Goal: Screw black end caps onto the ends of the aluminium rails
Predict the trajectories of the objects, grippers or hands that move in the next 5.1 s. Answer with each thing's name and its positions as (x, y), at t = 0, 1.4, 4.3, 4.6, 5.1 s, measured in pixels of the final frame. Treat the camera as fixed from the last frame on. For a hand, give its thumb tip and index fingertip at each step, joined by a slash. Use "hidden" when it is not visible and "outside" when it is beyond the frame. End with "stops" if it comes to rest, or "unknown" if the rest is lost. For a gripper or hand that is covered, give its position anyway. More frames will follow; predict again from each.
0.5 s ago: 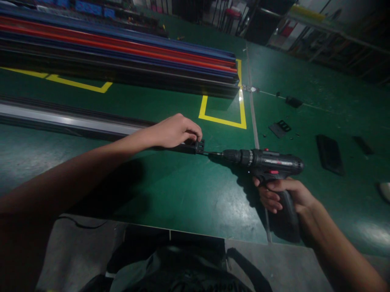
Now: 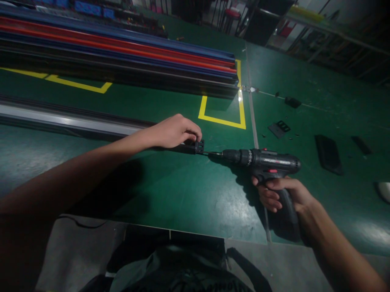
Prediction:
left hand: (196, 138)/(200, 143) (196, 138)/(200, 144) (232, 210)/(251, 205) (203, 136)/(206, 136) (198, 139)/(197, 141)
right hand: (270, 186)/(257, 183) (270, 187)/(257, 184) (265, 186)/(253, 183) (267, 185)/(253, 182) (269, 175)/(249, 177)

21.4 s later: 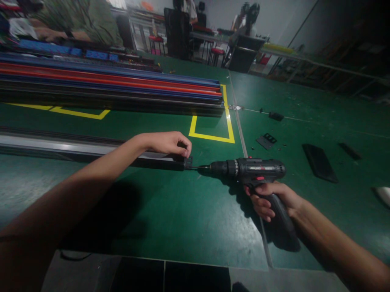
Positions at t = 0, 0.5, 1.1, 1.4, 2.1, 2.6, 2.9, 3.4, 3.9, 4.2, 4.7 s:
black cordless drill: (260, 174) (259, 174) (263, 173) (293, 158) (342, 147) (337, 149) (336, 148) (316, 153) (277, 165) (267, 169) (266, 169)
small black screw: (252, 148) (252, 148) (252, 148) hidden hidden hidden (252, 146) (225, 129) (196, 130) (199, 138) (198, 144)
left hand: (187, 156)/(186, 159) (188, 156)/(187, 159) (189, 152)/(191, 154) (191, 143)/(191, 147) (254, 148)/(253, 145) (251, 148)/(253, 150) (250, 145)/(253, 148) (226, 132)/(221, 133) (196, 134)/(197, 132) (196, 139)/(200, 138) (196, 141)/(198, 141)
right hand: (258, 191)/(249, 193) (259, 190)/(247, 192) (262, 191)/(248, 189) (287, 175)/(270, 168) (340, 156)/(330, 143) (335, 158)/(322, 146) (333, 160)/(319, 147) (312, 167)/(300, 154) (275, 183)/(261, 174) (267, 187)/(252, 180) (265, 188)/(251, 181)

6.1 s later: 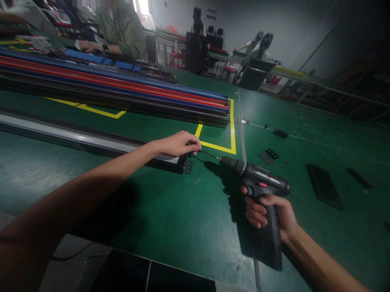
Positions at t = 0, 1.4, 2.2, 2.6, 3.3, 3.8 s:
small black screw: (200, 150) (195, 157) (192, 157) stops
left hand: (202, 149)/(198, 153) (201, 147)/(201, 150) (192, 153)/(187, 155) stops
right hand: (261, 200)/(246, 192) (257, 203)/(242, 195) (256, 203)/(242, 195) (254, 203)/(240, 196) (253, 202)/(239, 194) (252, 199)/(239, 194)

